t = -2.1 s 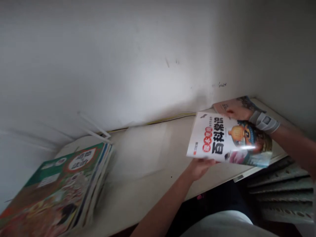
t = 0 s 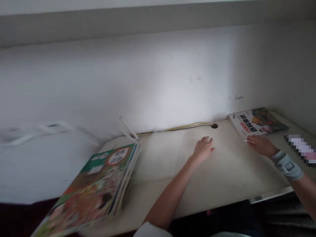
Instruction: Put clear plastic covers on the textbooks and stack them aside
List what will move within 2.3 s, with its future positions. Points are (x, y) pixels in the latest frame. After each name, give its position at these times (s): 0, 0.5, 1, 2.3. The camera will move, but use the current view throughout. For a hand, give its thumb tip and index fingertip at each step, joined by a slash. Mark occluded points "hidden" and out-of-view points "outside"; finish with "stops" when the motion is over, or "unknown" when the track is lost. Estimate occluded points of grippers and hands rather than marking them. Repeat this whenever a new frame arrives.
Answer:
clear plastic book cover: (159, 157) (161, 157) (160, 152) (204, 166)
left hand: (213, 148)/(211, 139) (177, 168)/(172, 163) (150, 165)/(156, 159) unknown
right hand: (247, 142)/(247, 142) (202, 176)/(199, 165) (194, 177)/(192, 160) (230, 177)/(229, 162)

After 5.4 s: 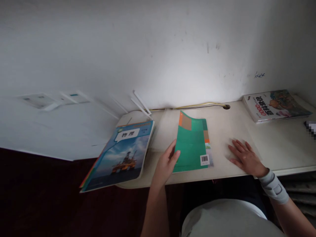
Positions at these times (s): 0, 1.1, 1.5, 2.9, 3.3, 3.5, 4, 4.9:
green illustrated textbook: (192, 145) (196, 145) (198, 145) (205, 145) (206, 145) (206, 147) (206, 146) (212, 143)
clear plastic book cover: (222, 142) (235, 138) (237, 139) (239, 137) (233, 138) stops
left hand: (177, 151)/(177, 140) (226, 155)/(231, 151) (229, 154)/(232, 152) (246, 165)/(246, 162) (185, 144)/(185, 135) (174, 148)/(178, 142) (175, 151)/(177, 145) (175, 151)/(176, 145)
right hand: (232, 159)/(229, 147) (243, 150)/(238, 142) (244, 148)/(240, 141) (244, 149)/(241, 142) (224, 149)/(221, 136) (213, 152)/(210, 139) (213, 147)/(210, 136) (219, 143)/(215, 133)

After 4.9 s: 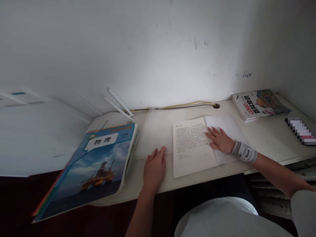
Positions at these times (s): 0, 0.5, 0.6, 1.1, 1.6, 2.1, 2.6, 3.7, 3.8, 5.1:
green illustrated textbook: (203, 145) (212, 143) (211, 143) (208, 142) (198, 143) (194, 148) (192, 147) (210, 147) (210, 148) (214, 138)
clear plastic book cover: (232, 135) (235, 136) (235, 136) (234, 136) (218, 140) (208, 146) (197, 146) (222, 143) (223, 142) (217, 135)
left hand: (163, 157)/(165, 149) (178, 162)/(174, 148) (185, 168)/(178, 149) (179, 171)/(179, 159) (176, 167)/(176, 156) (204, 166)/(208, 152) (160, 157)/(153, 147) (178, 146)/(179, 142) (183, 142)/(184, 139) (185, 137)/(185, 139)
right hand: (211, 144)/(206, 134) (239, 126)/(238, 121) (244, 126)/(242, 123) (239, 138)/(240, 131) (227, 122)/(217, 131) (201, 123)/(196, 121) (178, 147)/(179, 128) (215, 120)/(216, 113) (219, 121)/(221, 117) (241, 123)/(237, 115)

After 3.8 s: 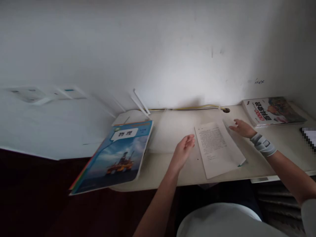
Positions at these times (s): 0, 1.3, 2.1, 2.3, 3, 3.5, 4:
green illustrated textbook: (218, 149) (225, 138) (223, 144) (223, 148) (243, 148) (233, 148) (234, 147)
clear plastic book cover: (231, 146) (227, 136) (222, 144) (221, 148) (217, 144) (203, 147) hidden
left hand: (194, 141)/(194, 138) (199, 134)/(198, 136) (199, 146)/(205, 150) (200, 144)/(207, 150) (209, 134)/(213, 134) (198, 152)/(194, 137) unknown
right hand: (228, 125)/(230, 121) (252, 126)/(248, 119) (235, 132)/(231, 132) (231, 135)/(227, 136) (252, 136)/(249, 123) (220, 152)/(219, 138) (215, 162)/(212, 144)

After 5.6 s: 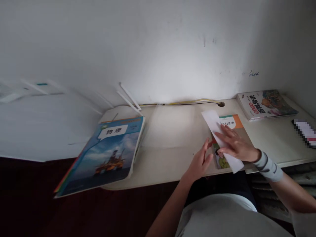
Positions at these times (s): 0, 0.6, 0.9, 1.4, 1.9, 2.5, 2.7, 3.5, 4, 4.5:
green illustrated textbook: (231, 142) (228, 143) (228, 144) (224, 143) (223, 143) (223, 141) (223, 142) (224, 141) (223, 142) (221, 142)
clear plastic book cover: (195, 145) (186, 147) (183, 149) (182, 149) (182, 149) (185, 148) (186, 149) (187, 147) (188, 148) (191, 146)
left hand: (212, 155)/(209, 139) (200, 148)/(193, 136) (191, 148)/(185, 138) (195, 150)/(188, 140) (194, 151)/(187, 140) (190, 159)/(188, 147) (188, 164)/(190, 153) (188, 166)/(190, 152) (191, 164)/(194, 151) (195, 165)/(195, 152)
right hand: (221, 151)/(216, 134) (201, 139)/(200, 126) (198, 141)/(197, 131) (198, 160)/(191, 147) (208, 176)/(201, 173) (204, 172)/(199, 169) (205, 172)/(201, 167) (202, 175)/(196, 170) (202, 171)/(195, 169) (200, 125)/(200, 115)

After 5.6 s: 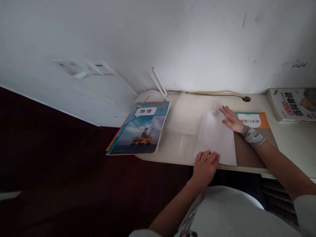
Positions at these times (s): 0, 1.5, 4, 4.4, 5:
green illustrated textbook: (239, 138) (260, 139) (251, 147) (251, 145) (245, 145)
clear plastic book cover: (212, 136) (265, 136) (256, 136) (255, 142) (247, 145)
left hand: (217, 160)/(220, 157) (269, 128)/(261, 114) (223, 125)/(226, 131) (225, 131)/(225, 133) (222, 131)/(215, 118)
right hand: (221, 122)/(218, 110) (294, 119)/(267, 117) (284, 145)/(282, 154) unknown

